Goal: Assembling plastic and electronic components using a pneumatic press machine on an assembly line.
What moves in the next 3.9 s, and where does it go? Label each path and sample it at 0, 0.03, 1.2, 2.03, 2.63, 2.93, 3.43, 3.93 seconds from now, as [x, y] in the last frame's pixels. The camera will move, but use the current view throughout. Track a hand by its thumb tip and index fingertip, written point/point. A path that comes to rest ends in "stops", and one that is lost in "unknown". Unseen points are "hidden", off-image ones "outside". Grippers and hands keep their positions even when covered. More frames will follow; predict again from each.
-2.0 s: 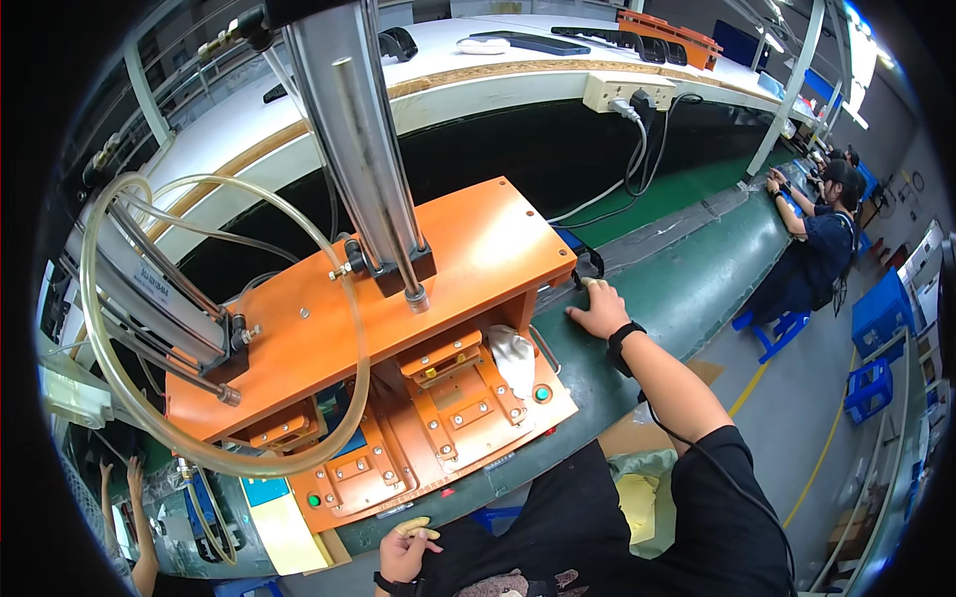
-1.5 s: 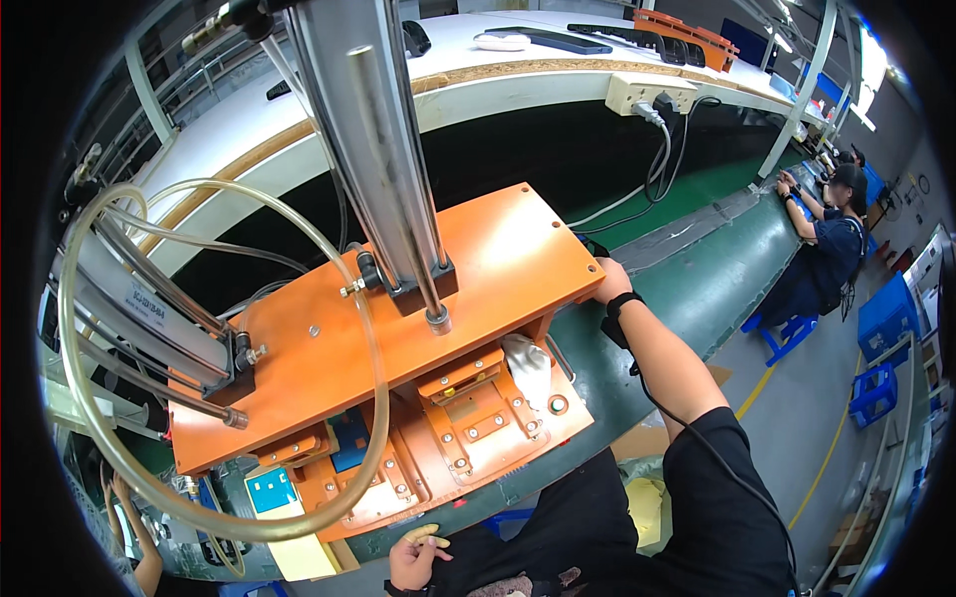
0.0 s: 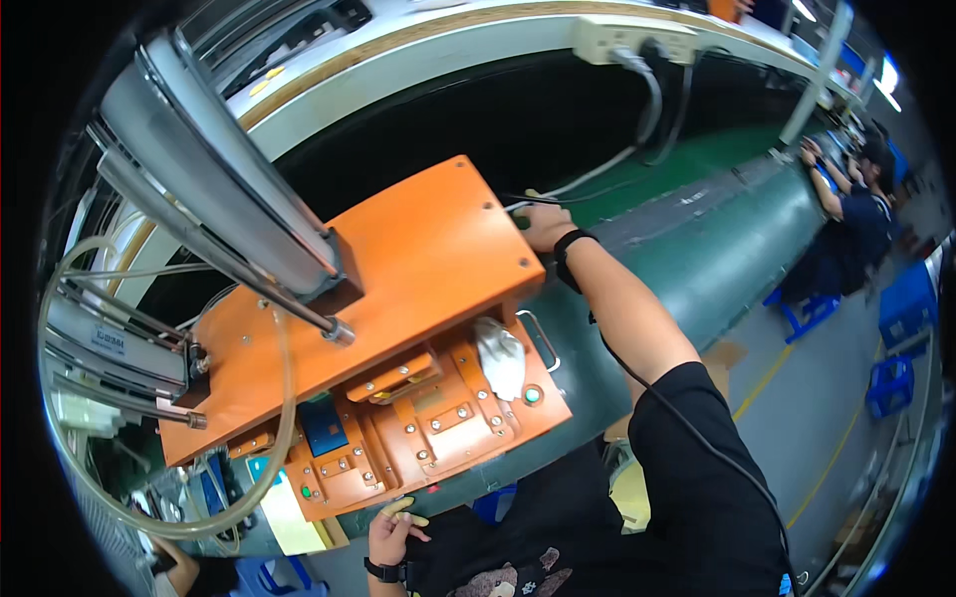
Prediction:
left hand: [405, 513]/[410, 501] [407, 511]/[412, 499] [431, 504]/[433, 492] [426, 503]/[426, 491] [409, 539]/[375, 522] [417, 531]/[385, 515] [422, 528]/[400, 506] [427, 527]/[422, 506]
right hand: [515, 234]/[521, 216] [517, 232]/[524, 212] [616, 367]/[638, 328] unknown

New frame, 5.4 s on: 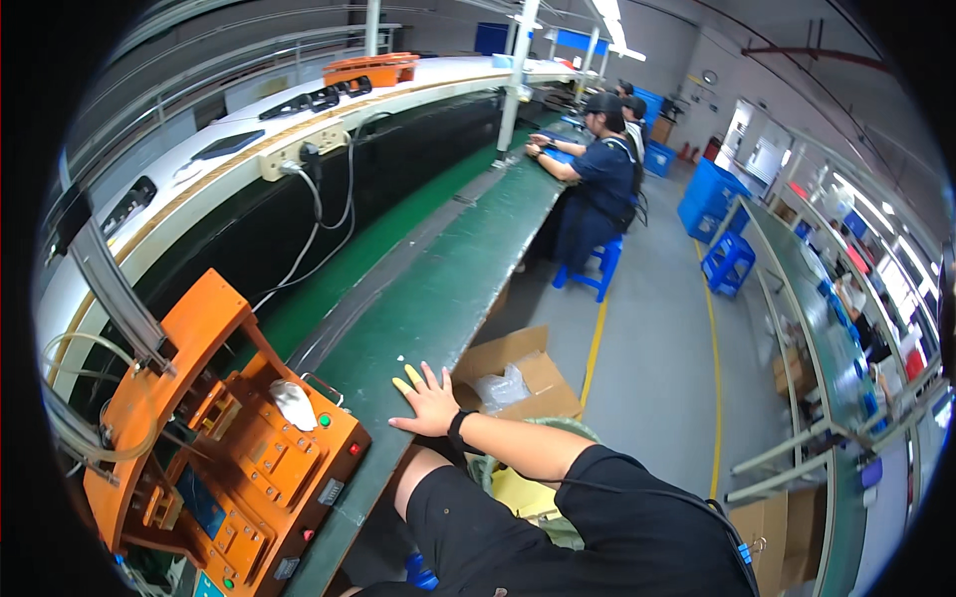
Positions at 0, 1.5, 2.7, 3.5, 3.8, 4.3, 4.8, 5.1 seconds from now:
left hand: outside outside/[293, 594] [298, 574]/[317, 591] stops

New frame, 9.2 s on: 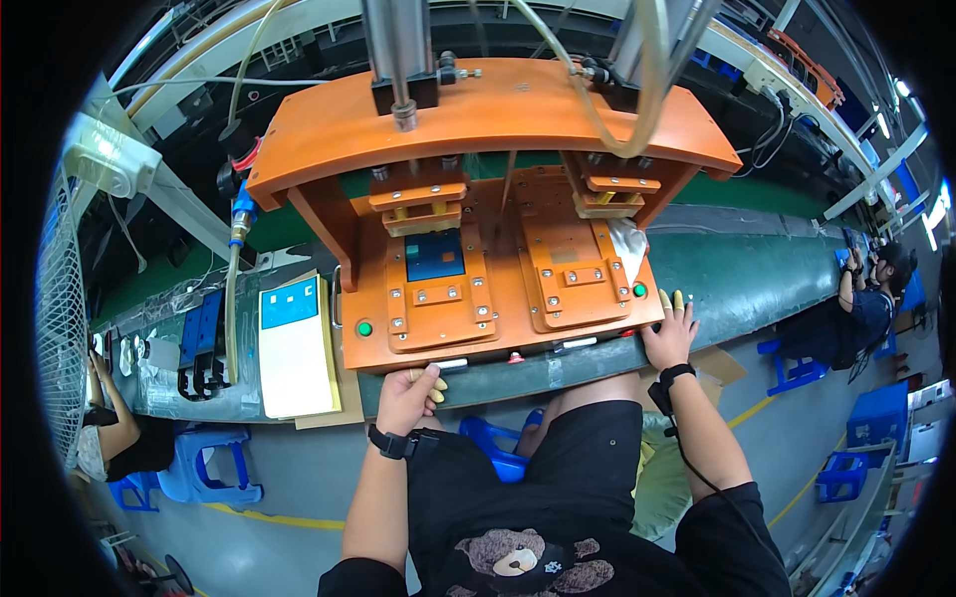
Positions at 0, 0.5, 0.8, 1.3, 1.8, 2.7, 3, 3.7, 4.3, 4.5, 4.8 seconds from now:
black and blue plastic housing: hidden hidden hidden outside outside outside outside [777, 30] [681, 207] [641, 175] [630, 172]
left hand: [433, 367]/[441, 387] [446, 371]/[449, 392] [442, 366]/[446, 389] [431, 362]/[439, 384] [429, 361]/[437, 384] [439, 369]/[447, 388] [446, 375]/[452, 391] [435, 373]/[445, 388] [414, 376]/[426, 392] [404, 383]/[417, 393] [400, 382]/[413, 387]
right hand: [642, 322]/[664, 293] [650, 322]/[667, 294] [644, 320]/[665, 294] [637, 319]/[661, 296] [636, 318]/[660, 297] outside outside [801, 79]/[795, 58] [678, 234]/[700, 222] [629, 195]/[654, 182] [634, 216]/[637, 194]

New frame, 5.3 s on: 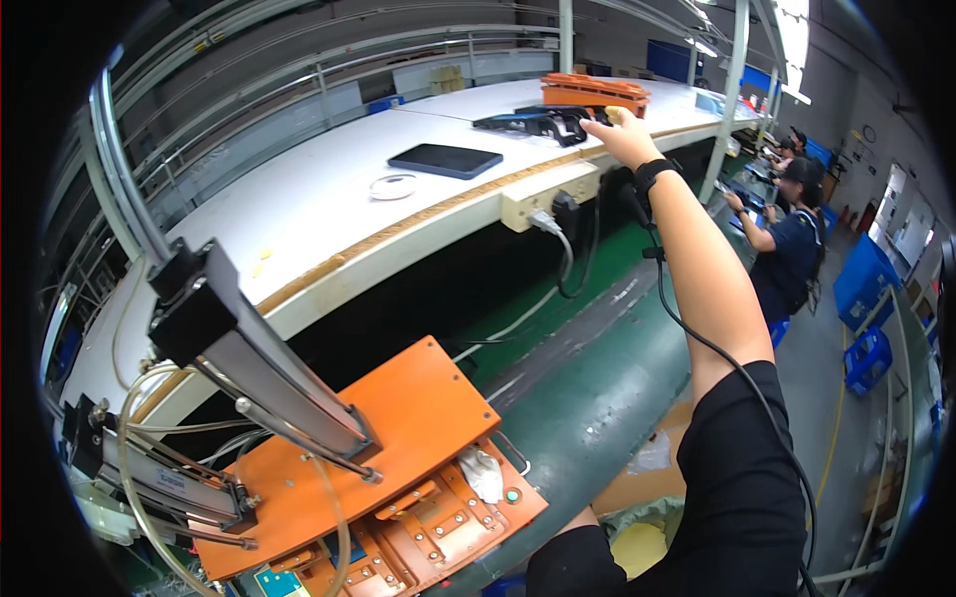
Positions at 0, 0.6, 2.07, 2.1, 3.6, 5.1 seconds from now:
pair of black and blue plastic housings: [544, 124] [544, 125] [494, 319] [491, 318] hidden [497, 418]
left hand: outside outside outside outside outside [321, 596]/[322, 580]
right hand: [582, 125]/[606, 112] [587, 130]/[593, 128] [517, 330]/[527, 324] [513, 327]/[525, 322] [544, 484]/[535, 463] [530, 470]/[517, 453]

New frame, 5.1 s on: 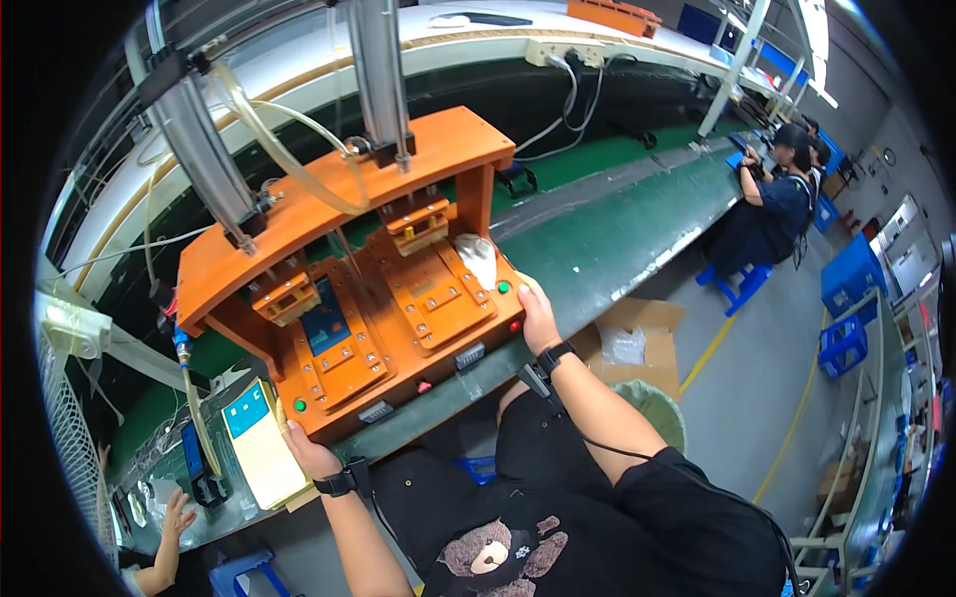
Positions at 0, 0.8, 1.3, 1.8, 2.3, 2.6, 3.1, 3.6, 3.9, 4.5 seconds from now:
waste bin with green liner: [645, 418] [645, 418] [645, 418] [630, 419] [626, 416] [625, 418] [630, 409] [634, 408] [631, 392] [623, 380]
left hand: [287, 425]/[292, 409] [287, 427]/[290, 409] [279, 429]/[282, 411] [269, 439]/[270, 422] [262, 458]/[262, 440] [270, 457]/[271, 436] [259, 451]/[260, 438] [258, 445]/[257, 432] stops
right hand: [519, 287]/[508, 274] [522, 290]/[511, 277] [606, 342]/[600, 351] [563, 434]/[576, 445] [560, 436]/[576, 447] [564, 443]/[573, 450] [571, 432]/[581, 437] [577, 427]/[585, 433] [593, 382]/[597, 392] [605, 356]/[608, 375]

